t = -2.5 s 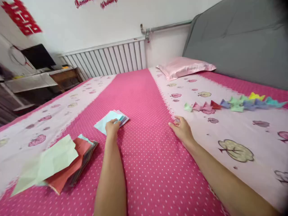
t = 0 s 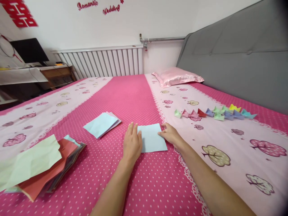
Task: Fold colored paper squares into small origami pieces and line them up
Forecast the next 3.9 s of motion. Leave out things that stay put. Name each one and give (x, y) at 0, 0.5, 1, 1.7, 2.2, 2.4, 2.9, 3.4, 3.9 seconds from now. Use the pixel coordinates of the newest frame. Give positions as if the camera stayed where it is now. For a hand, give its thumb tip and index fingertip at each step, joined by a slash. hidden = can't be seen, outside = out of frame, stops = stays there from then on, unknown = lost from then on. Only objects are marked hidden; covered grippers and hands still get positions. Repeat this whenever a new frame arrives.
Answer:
light blue paper square: (151, 138) (149, 136) (148, 138) (148, 139) (150, 138) (150, 136) (153, 130) (148, 137) (146, 138)
left hand: (140, 132)/(138, 125) (150, 143)/(150, 131) (147, 140)/(144, 130) (138, 138)/(130, 131) (127, 135)/(127, 130) (127, 131)/(125, 125) (143, 130)/(132, 122) (140, 138)/(142, 135) (137, 132)/(137, 123)
right hand: (159, 133)/(161, 125) (141, 140)/(141, 130) (145, 137)/(147, 128) (151, 134)/(158, 125) (157, 135)/(160, 130) (157, 131)/(158, 125) (152, 134)/(156, 128) (125, 163)/(127, 162) (146, 133)/(144, 124)

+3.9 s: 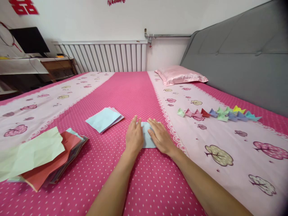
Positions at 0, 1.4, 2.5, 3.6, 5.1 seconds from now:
light blue paper square: (149, 135) (156, 127) (158, 127) (156, 126) (157, 131)
left hand: (141, 128)/(140, 120) (153, 134)/(148, 118) (152, 130)/(148, 120) (149, 128)/(149, 126) (141, 122)/(145, 126)
right hand: (149, 130)/(147, 121) (158, 125)/(156, 119) (164, 125)/(172, 101) (163, 125)/(162, 123) (166, 123)/(165, 123)

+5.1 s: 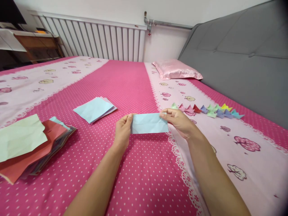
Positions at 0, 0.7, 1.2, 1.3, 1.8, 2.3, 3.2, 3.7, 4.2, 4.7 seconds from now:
light blue paper square: (150, 123) (150, 119) (152, 120) (153, 120) (151, 124) (147, 123) (149, 123) (154, 131) (158, 137) (154, 128)
left hand: (134, 114)/(138, 118) (134, 116)/(127, 109) (148, 124)/(142, 109) (148, 124)/(142, 109) (149, 122)/(152, 116) (145, 118)/(151, 115) (153, 128)/(154, 124) (156, 132)/(158, 138) (157, 137)/(158, 144) (152, 126)/(154, 133)
right hand: (159, 115)/(158, 116) (155, 121)/(153, 115) (152, 119)/(150, 116) (151, 120)/(148, 117) (146, 122)/(143, 116) (144, 125)/(150, 118) (154, 114)/(153, 114) (151, 126)/(150, 122) (151, 128)/(153, 131) (157, 115)/(158, 125)

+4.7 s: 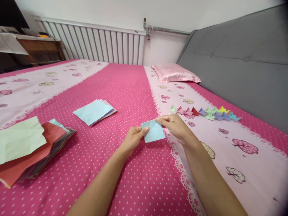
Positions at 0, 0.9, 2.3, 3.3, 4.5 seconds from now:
light blue paper square: (153, 131) (149, 127) (149, 122) (147, 127) (151, 131)
left hand: (152, 128)/(154, 135) (141, 120)/(147, 123) (145, 124)/(149, 121) (144, 122)/(148, 124) (143, 123)/(146, 120)
right hand: (156, 118)/(157, 127) (152, 127)/(152, 119) (157, 115)/(150, 114) (153, 123)/(153, 121) (151, 127)/(148, 118)

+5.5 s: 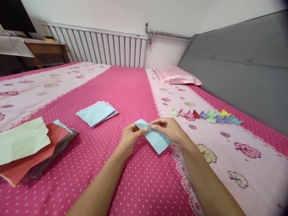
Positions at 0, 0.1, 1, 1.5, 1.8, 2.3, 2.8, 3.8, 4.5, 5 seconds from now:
light blue paper square: (153, 136) (153, 136) (151, 137) (151, 135) (149, 136) (149, 136) (143, 131) (144, 130) (145, 128) (146, 127)
left hand: (149, 128)/(147, 125) (148, 128)/(146, 124) (147, 126)/(147, 126) (139, 120)/(145, 123) (139, 120)/(143, 119) (135, 119)/(138, 117) (142, 123)/(145, 127) (144, 125)/(148, 131) (149, 130)/(151, 131) (147, 127)/(151, 127)
right hand: (152, 127)/(150, 125) (152, 129)/(150, 125) (151, 129)/(150, 132) (153, 127)/(150, 129) (152, 128)/(150, 132) (152, 128)/(152, 133) (151, 128)/(145, 129) (150, 133)/(151, 135) (151, 129)/(157, 123) (155, 123)/(156, 123)

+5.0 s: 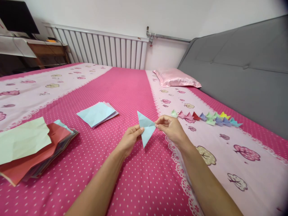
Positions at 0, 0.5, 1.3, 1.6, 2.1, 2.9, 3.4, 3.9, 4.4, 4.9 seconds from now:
light blue paper square: (147, 128) (145, 127) (151, 134) (151, 134) (150, 133) (146, 137) (144, 139) (145, 138) (146, 140) (146, 140)
left hand: (147, 128)/(151, 128) (149, 128)/(153, 124) (152, 134)/(151, 129) (152, 135)/(150, 130) (151, 134)/(149, 129) (143, 136)/(145, 132) (139, 135)/(143, 132) (140, 136)/(143, 135) (140, 137)/(144, 135) (140, 139)/(144, 138)
right hand: (155, 124)/(156, 124) (144, 131)/(145, 121) (147, 127)/(148, 125) (147, 128)/(148, 124) (150, 129)/(148, 124) (148, 134)/(146, 132) (149, 134)/(143, 127) (145, 134)/(144, 133) (146, 135)/(143, 132) (147, 134)/(145, 135)

